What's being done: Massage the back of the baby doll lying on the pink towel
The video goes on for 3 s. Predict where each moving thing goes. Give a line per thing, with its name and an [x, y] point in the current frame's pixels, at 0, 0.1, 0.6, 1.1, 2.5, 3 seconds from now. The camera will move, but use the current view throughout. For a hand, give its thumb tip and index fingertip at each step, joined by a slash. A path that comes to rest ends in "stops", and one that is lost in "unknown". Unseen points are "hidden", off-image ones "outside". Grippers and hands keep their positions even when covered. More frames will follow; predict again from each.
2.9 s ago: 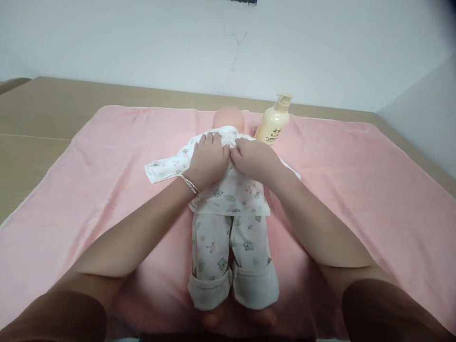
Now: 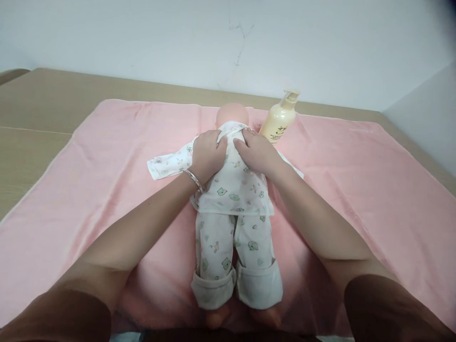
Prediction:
yellow lotion pump bottle: [279, 119] [279, 119] [279, 119] [279, 119] [274, 125] [271, 125]
left hand: [223, 137]/[226, 144] [222, 137]/[226, 144] [221, 138]/[222, 149] [221, 137]/[223, 147] [252, 71]/[265, 86] [194, 65]/[226, 68]
right hand: [237, 139]/[238, 141] [239, 136]/[241, 130] [234, 142]/[226, 128] [234, 143]/[225, 136] [269, 97]/[275, 88] [272, 93]/[276, 87]

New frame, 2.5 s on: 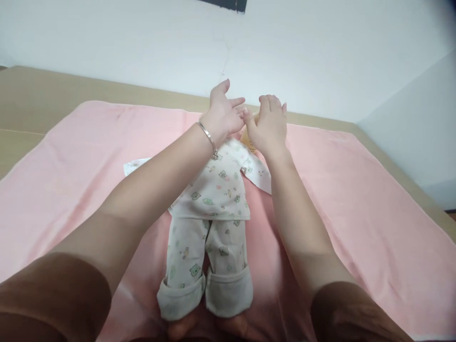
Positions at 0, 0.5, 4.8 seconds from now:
yellow lotion pump bottle: [251, 133] [249, 133] [259, 124]
left hand: [227, 82]/[243, 96] [164, 75]/[197, 79] unknown
right hand: [245, 108]/[253, 99] [249, 103]/[254, 98] [162, 118]/[171, 61]

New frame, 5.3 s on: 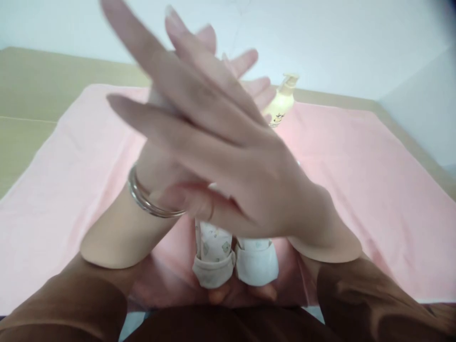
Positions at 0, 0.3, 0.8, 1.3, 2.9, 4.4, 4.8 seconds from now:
baby doll in white patterned pajamas: [225, 237] [225, 237] [225, 237] [229, 183] stops

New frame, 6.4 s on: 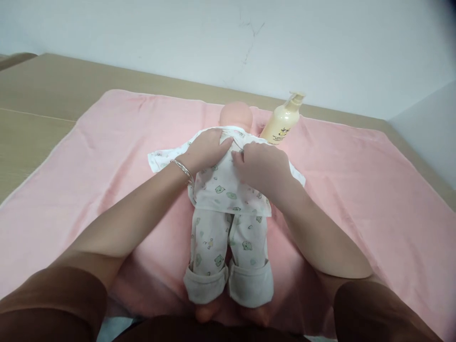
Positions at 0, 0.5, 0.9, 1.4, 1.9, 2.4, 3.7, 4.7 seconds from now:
left hand: [230, 139]/[224, 149] [225, 148]/[222, 159] [227, 145]/[223, 153] [227, 139]/[223, 150] [227, 147]/[222, 153] [228, 136]/[224, 147] [225, 138]/[228, 142] [224, 137]/[229, 130]
right hand: [236, 150]/[243, 163] [236, 140]/[243, 146] [239, 141]/[244, 155] [235, 144]/[244, 159] [237, 139]/[241, 142] [237, 143]/[241, 152] [235, 138]/[236, 147] [246, 137]/[238, 124]

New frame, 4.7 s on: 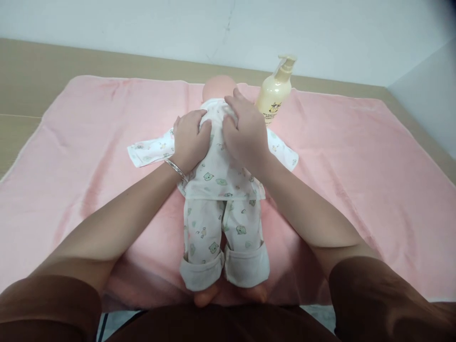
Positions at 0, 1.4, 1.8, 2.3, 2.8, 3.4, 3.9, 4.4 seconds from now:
yellow lotion pump bottle: [274, 92] [274, 92] [272, 91] [266, 88] [267, 85] stops
left hand: [207, 120]/[213, 112] [248, 15]/[261, 38] [262, 35]/[270, 49] [260, 26]/[281, 39] [223, 20]/[254, 24] [177, 20]/[221, 3] [176, 23]/[217, 13] [180, 28]/[217, 26]
right hand: [230, 118]/[220, 103] [305, 53]/[309, 10] [281, 89]/[281, 47] [263, 93]/[281, 51] [263, 89]/[281, 51] [263, 93]/[288, 51] [260, 87]/[282, 53] [264, 98]/[286, 55]

